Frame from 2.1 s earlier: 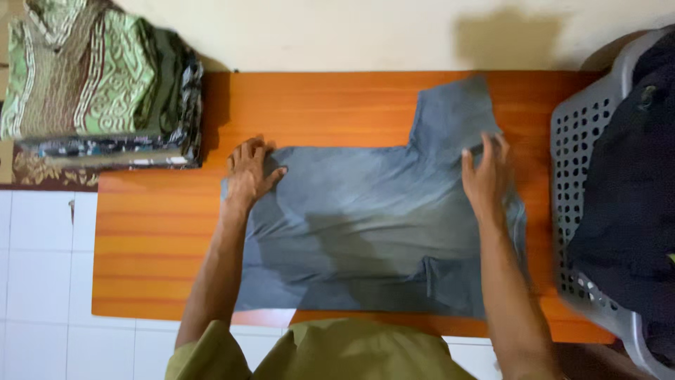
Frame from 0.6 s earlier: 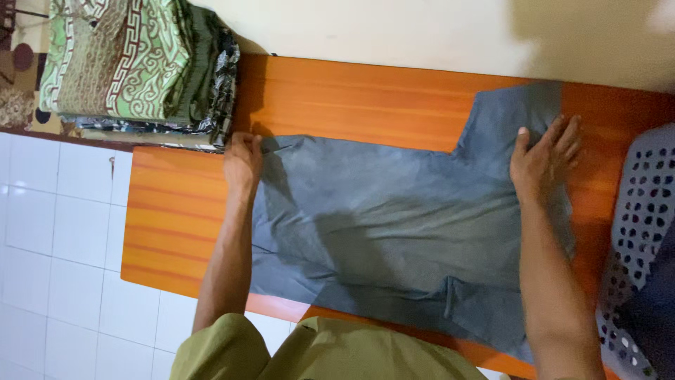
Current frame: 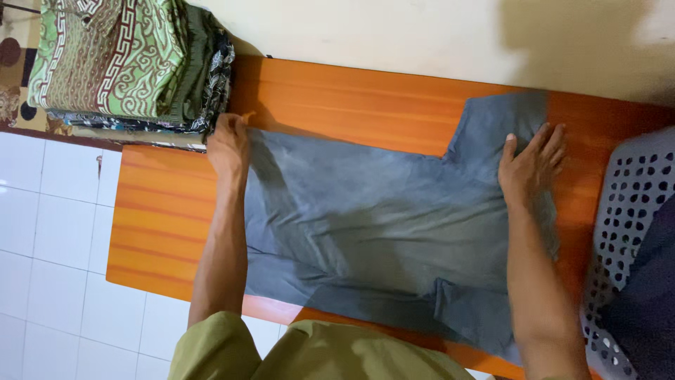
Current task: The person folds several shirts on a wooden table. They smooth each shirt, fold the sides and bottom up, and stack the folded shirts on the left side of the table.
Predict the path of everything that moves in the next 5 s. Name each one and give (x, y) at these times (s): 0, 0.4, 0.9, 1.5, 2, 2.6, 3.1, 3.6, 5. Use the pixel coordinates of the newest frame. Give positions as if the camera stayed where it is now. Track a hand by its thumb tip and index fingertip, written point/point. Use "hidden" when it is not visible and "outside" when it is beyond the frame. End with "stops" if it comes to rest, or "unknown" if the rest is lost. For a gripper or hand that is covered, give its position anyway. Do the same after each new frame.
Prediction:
gray t-shirt: (395, 232) (387, 233) (388, 247) (378, 257) (378, 258) (384, 257) (390, 257) (382, 263) (380, 264)
left hand: (241, 119)/(236, 121) (270, 138)/(261, 117) (255, 165)/(246, 165) (235, 184)/(236, 179) (233, 189)/(232, 190) (250, 164)/(236, 161) (251, 162)/(234, 156) (304, 211)/(299, 199) (379, 223)/(379, 193)
right hand: (509, 137)/(549, 125) (515, 126)/(537, 121) (560, 217)/(558, 205) (524, 222)/(532, 227) (531, 216)/(525, 223) (536, 205)/(539, 218) (553, 208)/(560, 211) (463, 281)/(470, 276) (451, 228)/(474, 203)

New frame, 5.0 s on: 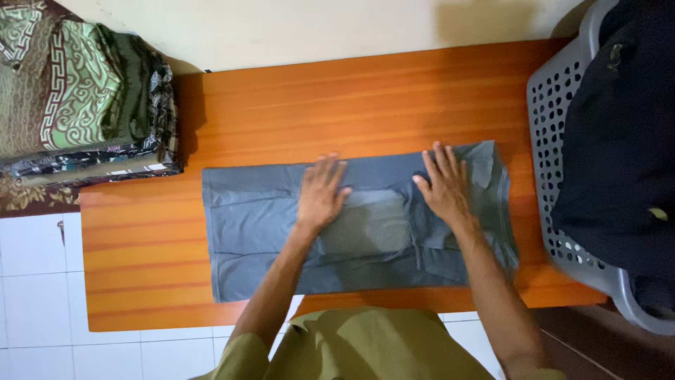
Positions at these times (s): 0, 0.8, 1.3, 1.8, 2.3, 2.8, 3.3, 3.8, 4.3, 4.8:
left hand: (349, 190)/(342, 162) (383, 221)/(397, 209) (418, 224)/(420, 218) (417, 217)/(420, 206) (427, 188)/(416, 166) (420, 174)/(414, 148) (432, 198)/(433, 170) (367, 190)/(354, 160) (202, 244)/(179, 235) (233, 273)/(223, 271)
right hand: (416, 177)/(429, 149) (467, 216)/(478, 198) (469, 221)/(479, 220) (496, 207)/(493, 201) (484, 162)/(489, 165) (482, 156)/(487, 156) (434, 182)/(444, 157) (454, 172)/(475, 146) (410, 171)/(424, 153) (226, 179)/(223, 160)

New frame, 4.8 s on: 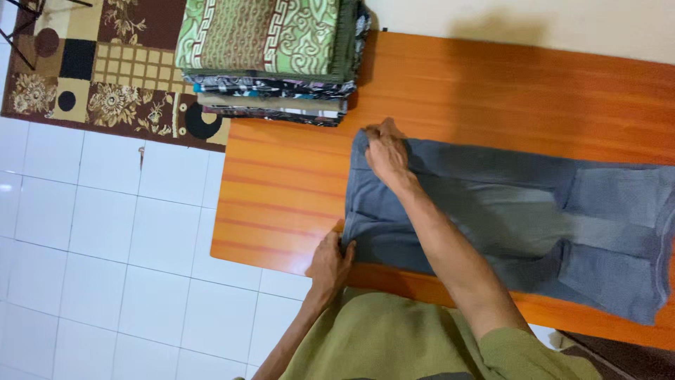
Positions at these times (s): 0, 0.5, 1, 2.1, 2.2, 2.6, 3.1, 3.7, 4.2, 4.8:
gray t-shirt: (501, 222) (514, 221) (523, 218) (506, 174) (502, 171) (501, 177) (501, 177) (513, 179) (518, 201) (500, 191)
left hand: (352, 245)/(342, 240) (387, 262)/(391, 242) (520, 287)/(533, 261) (413, 188)/(398, 184) (419, 210)/(403, 205) (455, 233)/(442, 209) (458, 242)/(441, 206) (427, 255)/(427, 249) (440, 177)/(434, 175) (450, 156)/(442, 141)
right hand: (368, 150)/(369, 130) (394, 135)/(389, 132) (519, 153)/(519, 137) (542, 171)/(548, 149) (538, 155)/(539, 135) (479, 227)/(487, 203) (506, 268)/(526, 237) (563, 280)/(561, 272) (622, 191)/(605, 188) (542, 165)/(558, 154)

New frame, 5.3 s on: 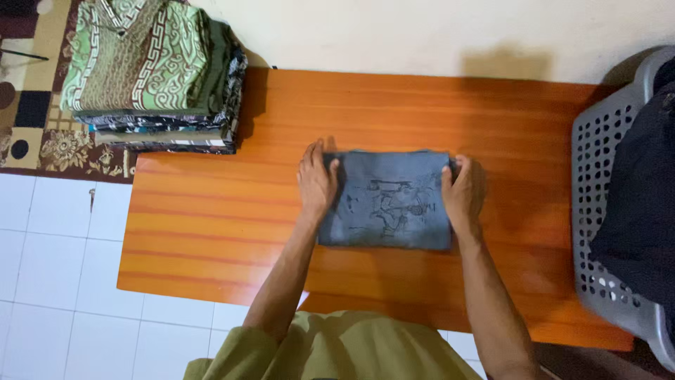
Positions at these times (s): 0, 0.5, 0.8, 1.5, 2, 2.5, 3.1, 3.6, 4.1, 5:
gray t-shirt: (386, 198) (383, 197) (383, 197) (383, 197) (383, 197) (383, 198) (386, 187) (383, 214) (388, 218) (289, 226)
left hand: (333, 160)/(318, 142) (358, 214)/(346, 186) (339, 204)/(320, 182) (337, 202)/(319, 182) (337, 200)/(310, 186) (341, 202)/(332, 192) (407, 208)/(384, 163) (419, 254)/(423, 235) (340, 215)/(317, 206) (261, 222)/(271, 207)
right hand: (446, 168)/(459, 158) (396, 209)/(407, 184) (396, 183)/(402, 171) (403, 231)/(407, 234) (409, 218)/(421, 196) (394, 218)/(412, 193) (395, 196)/(398, 182) (378, 272)/(370, 270) (441, 215)/(464, 208) (329, 212)/(342, 207)

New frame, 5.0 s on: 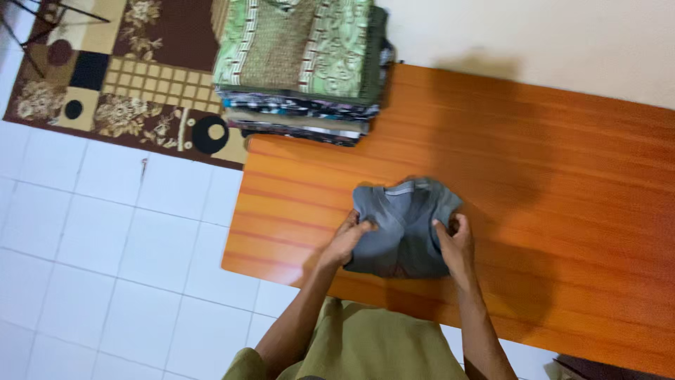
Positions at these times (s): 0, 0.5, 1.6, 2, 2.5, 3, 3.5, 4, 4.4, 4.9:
gray t-shirt: (403, 230) (299, 183) (286, 187) (280, 178) stops
black t-shirt with green print: outside outside outside outside outside outside outside outside (574, 238) (538, 243)
left hand: (370, 222)/(374, 209) (252, 172)/(233, 151) (235, 179)/(228, 177) (277, 181)/(254, 158) (336, 201)/(322, 171) (477, 247)/(477, 215) outside outside (481, 182)/(470, 174) (492, 218)/(498, 199)
right hand: (436, 222)/(446, 217) (358, 186)/(371, 177) (342, 195)/(360, 179) (307, 193)/(322, 166) (379, 212)/(401, 191) (541, 237)/(559, 225) outside outside (543, 251)/(546, 227) (553, 234)/(573, 210)

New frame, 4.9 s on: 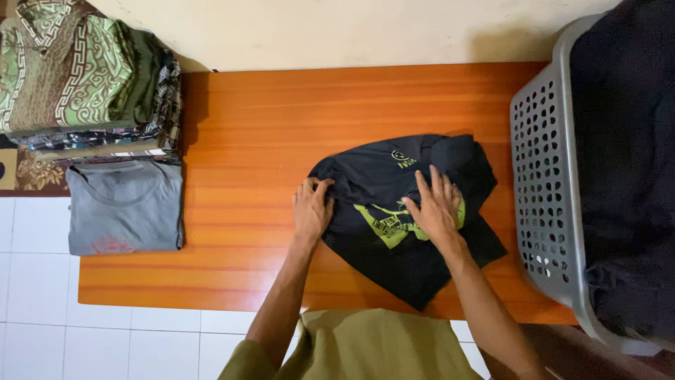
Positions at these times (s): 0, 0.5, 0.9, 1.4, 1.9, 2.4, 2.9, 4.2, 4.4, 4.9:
black t-shirt with green print: (406, 211) (396, 203) (379, 198) (382, 217) (375, 157) (387, 160) (352, 179) (350, 260) (355, 261) (356, 269)
left hand: (332, 200)/(331, 181) (265, 185)/(271, 191) (228, 206)/(245, 199) (248, 234)/(265, 228) (278, 163)/(282, 150) (298, 184)/(278, 176) (360, 101)/(353, 99) (275, 239)/(270, 231) (291, 209)/(282, 185) (310, 217)/(304, 201)
right hand: (404, 201)/(418, 173) (412, 195)/(422, 158) (374, 261)/(382, 242) (425, 257)/(423, 262) (490, 118)/(501, 110) (428, 199)/(441, 178) (321, 281)/(322, 250) (435, 231)/(438, 226) (394, 210)/(395, 205) (321, 207)/(325, 208)

